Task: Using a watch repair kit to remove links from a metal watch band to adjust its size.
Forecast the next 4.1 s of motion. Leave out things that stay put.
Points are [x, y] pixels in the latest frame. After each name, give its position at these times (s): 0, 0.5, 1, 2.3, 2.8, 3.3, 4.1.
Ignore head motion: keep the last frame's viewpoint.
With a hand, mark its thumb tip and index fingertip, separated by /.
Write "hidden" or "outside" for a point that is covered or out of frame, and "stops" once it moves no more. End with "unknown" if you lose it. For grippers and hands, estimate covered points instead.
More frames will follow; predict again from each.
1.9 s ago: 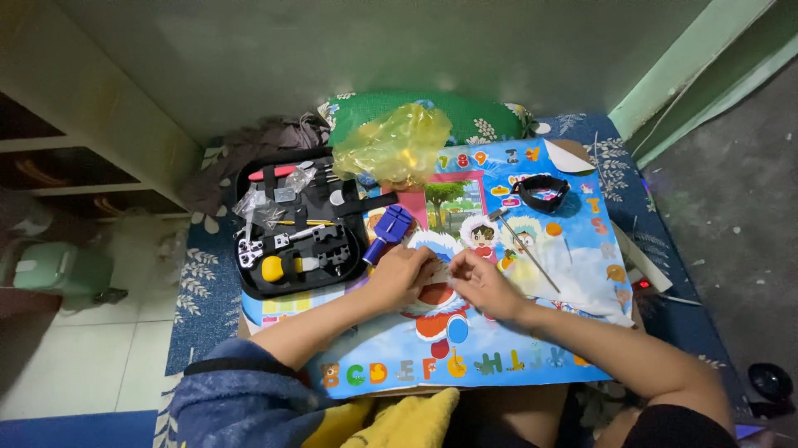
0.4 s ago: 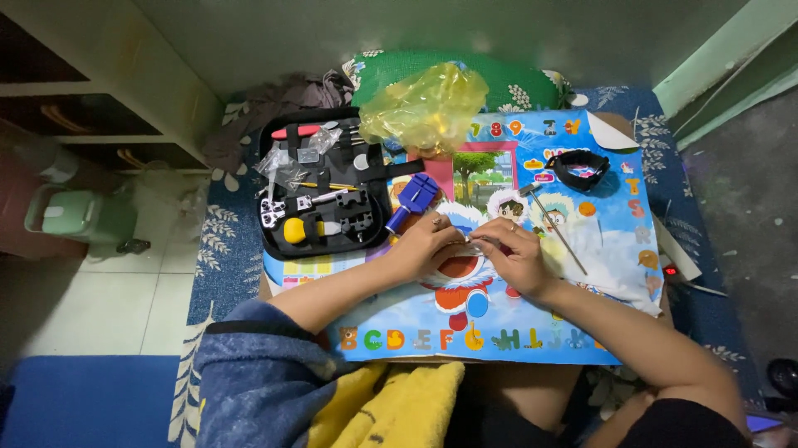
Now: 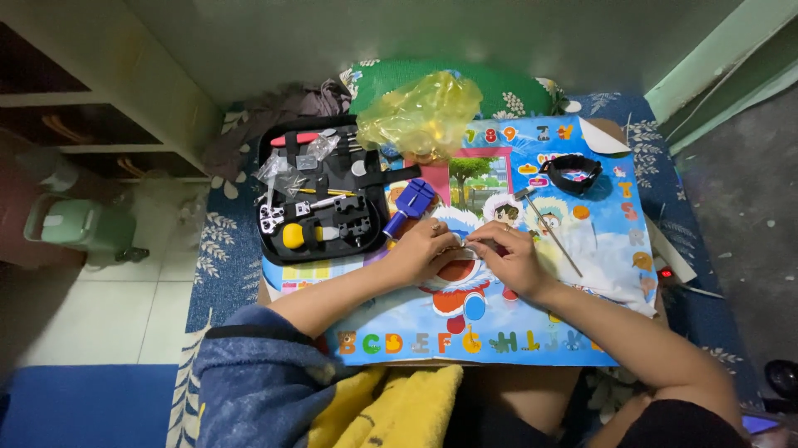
small metal hammer: [551, 231] [551, 231] [551, 231] [551, 231] [555, 231] [552, 236] [535, 259]
right hand: [471, 241]/[467, 242] [470, 241]/[464, 241] [471, 243]/[465, 242] [563, 233]/[566, 233] [574, 245]/[568, 243] [580, 249]/[570, 236] [547, 274]/[539, 266]

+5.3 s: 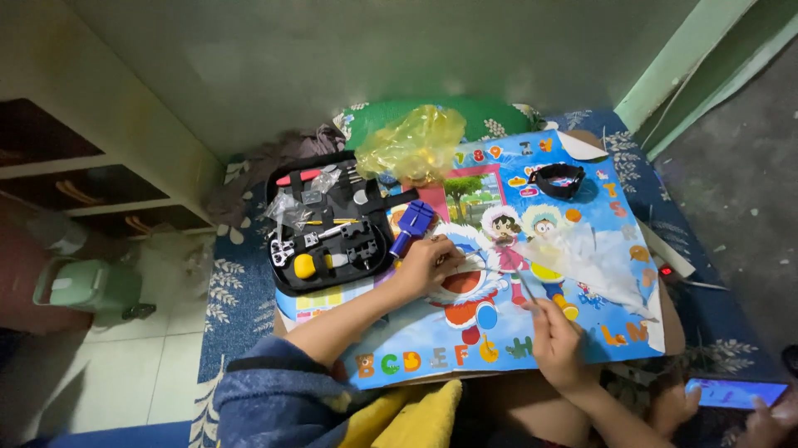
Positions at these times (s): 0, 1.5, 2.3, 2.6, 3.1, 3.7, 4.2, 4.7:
small metal hammer: [525, 285] [564, 253] stops
left hand: [460, 261]/[459, 261] [461, 244]/[459, 243] [464, 252]/[463, 250] [467, 259]/[468, 255] [471, 267]/[472, 254] [466, 266]/[465, 254] stops
right hand: [537, 313]/[524, 303] [508, 270]/[503, 268] [485, 225]/[492, 225] [472, 258]/[465, 250] [476, 247]/[470, 248] [473, 248]/[465, 249] stops

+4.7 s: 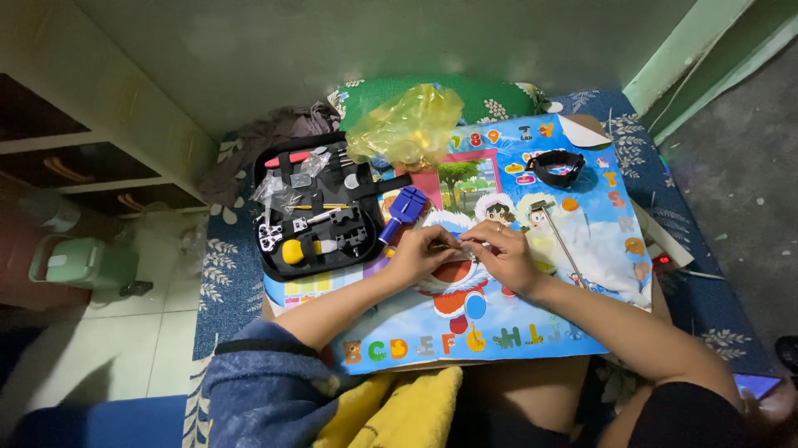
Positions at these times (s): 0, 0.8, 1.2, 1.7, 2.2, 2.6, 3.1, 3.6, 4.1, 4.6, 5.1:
small metal hammer: [560, 243] [560, 243] [560, 243] [560, 243] [559, 236] [562, 237] [564, 240] [560, 240] [599, 188] [522, 234] [523, 276]
right hand: [466, 241]/[460, 241] [464, 241]/[462, 244] [463, 241]/[460, 244] [459, 246]/[458, 242] [557, 255]/[561, 251] [587, 261]/[581, 248] [579, 253]/[577, 249] [566, 265]/[571, 258] [608, 196]/[613, 206] [532, 243]/[530, 231] [516, 312]/[502, 308]

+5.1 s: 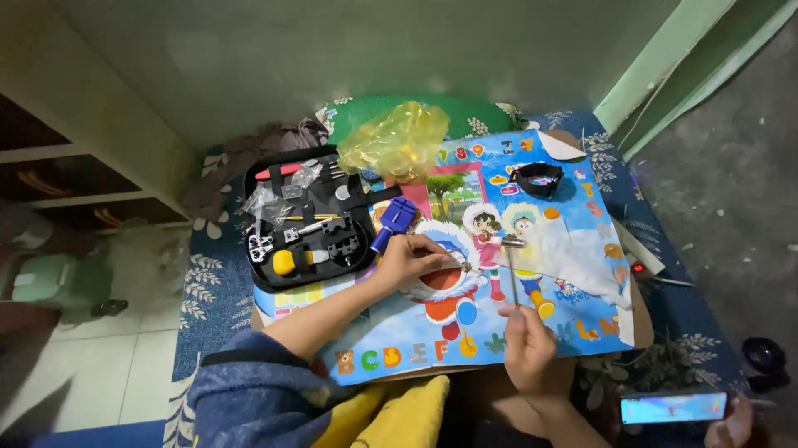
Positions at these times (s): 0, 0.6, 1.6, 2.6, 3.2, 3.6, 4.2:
small metal hammer: [512, 279] [487, 272] [524, 247] stops
metal watch band: [459, 264] [458, 261] [452, 256] [434, 253] [456, 260] [444, 253] [445, 254]
thin metal pin punch: hidden hidden [442, 239] [428, 226] hidden hidden hidden
left hand: [446, 256]/[447, 257] [446, 253]/[447, 254] [444, 249]/[443, 242] [442, 243]/[439, 242] [449, 253]/[446, 251] stops
right hand: [508, 314]/[494, 311] [501, 311]/[488, 314] [515, 278]/[511, 270] [458, 250]/[454, 240] [472, 227]/[467, 229] [453, 249]/[444, 241] [455, 242]/[448, 245]

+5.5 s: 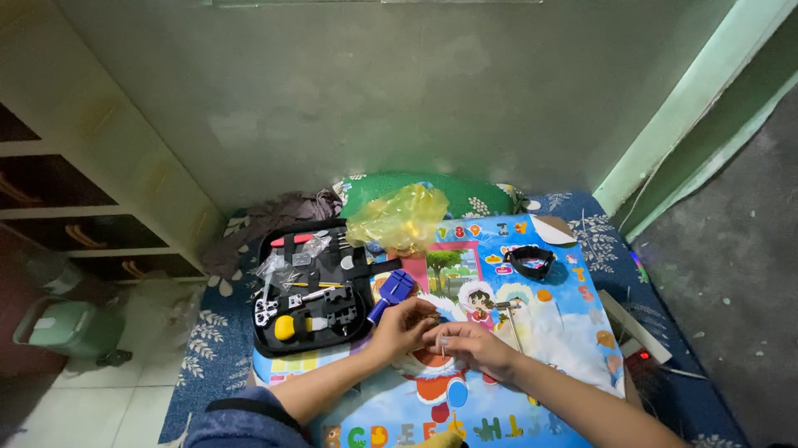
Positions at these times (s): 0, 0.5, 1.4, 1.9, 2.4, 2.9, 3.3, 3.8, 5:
thin metal pin punch: [443, 345] [444, 333] [440, 317] [440, 321] [440, 326] [440, 324] [441, 322] [440, 321] [433, 321]
left hand: [432, 320]/[434, 313] [434, 324]/[436, 318] [434, 329]/[435, 323] [438, 330]/[430, 328] [439, 331]/[426, 331] [441, 335]/[428, 333] [440, 335]/[428, 332] [435, 337]/[430, 325] [434, 334]/[433, 311]
right hand: [439, 343]/[430, 346] [440, 327]/[428, 333] [444, 319]/[437, 313] [444, 324]/[438, 316] [444, 327]/[438, 321] [445, 329]/[439, 323] [444, 326]/[441, 324] [443, 324]/[438, 322] [437, 322]/[432, 322]

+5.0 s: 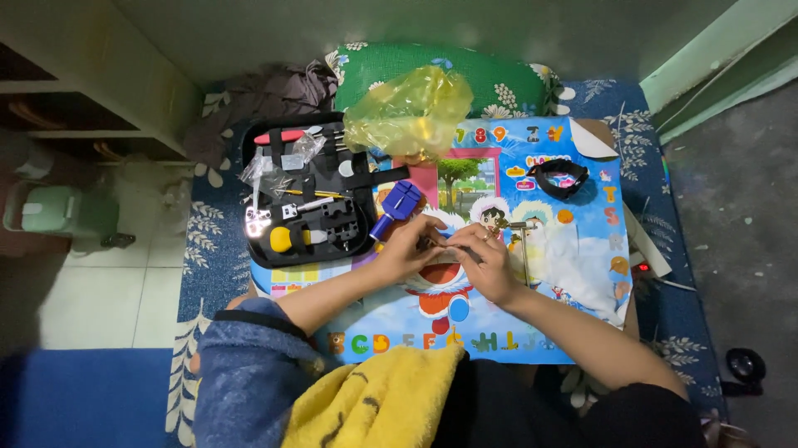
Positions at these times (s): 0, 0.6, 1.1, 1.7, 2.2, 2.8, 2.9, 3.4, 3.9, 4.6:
thin metal pin punch: [446, 244] [451, 248] [455, 249] [496, 227] [491, 215] hidden hidden hidden hidden [451, 238]
right hand: [450, 245]/[445, 245] [457, 252]/[450, 253] [460, 252]/[458, 249] [496, 220]/[492, 222] [495, 212]/[496, 228] [463, 248]/[455, 247] [454, 257]/[448, 250] [455, 256]/[452, 250] [467, 245]/[470, 248] [462, 243]/[457, 242]

